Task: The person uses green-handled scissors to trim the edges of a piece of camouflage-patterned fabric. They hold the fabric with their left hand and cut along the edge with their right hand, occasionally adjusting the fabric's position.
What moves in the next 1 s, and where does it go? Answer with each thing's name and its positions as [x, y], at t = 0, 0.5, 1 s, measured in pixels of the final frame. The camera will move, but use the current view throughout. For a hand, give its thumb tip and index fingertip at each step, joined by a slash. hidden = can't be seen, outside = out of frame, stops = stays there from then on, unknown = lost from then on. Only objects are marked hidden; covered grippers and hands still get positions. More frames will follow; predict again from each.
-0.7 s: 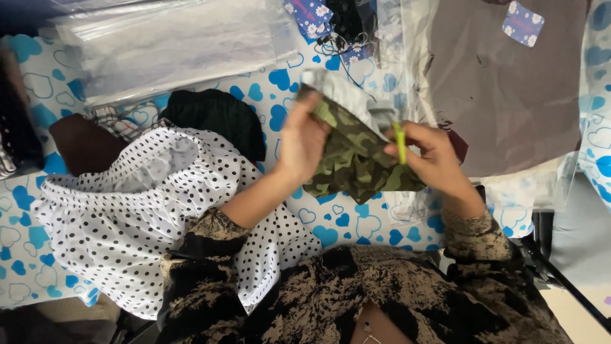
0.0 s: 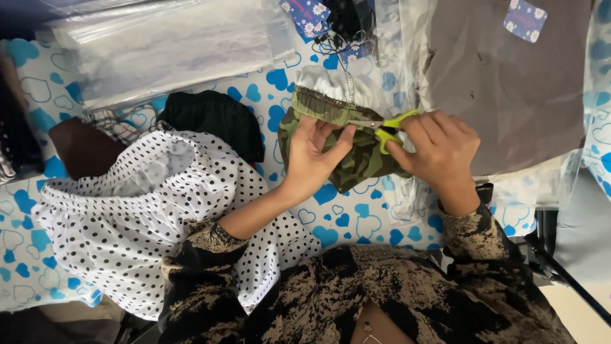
green-handled scissors: [386, 127] [396, 114] [389, 114]
left hand: [348, 134]/[333, 97] [354, 130]/[345, 109] [346, 214]/[343, 168]
right hand: [387, 131]/[406, 127] [403, 116]/[410, 116] [406, 130]/[399, 126]

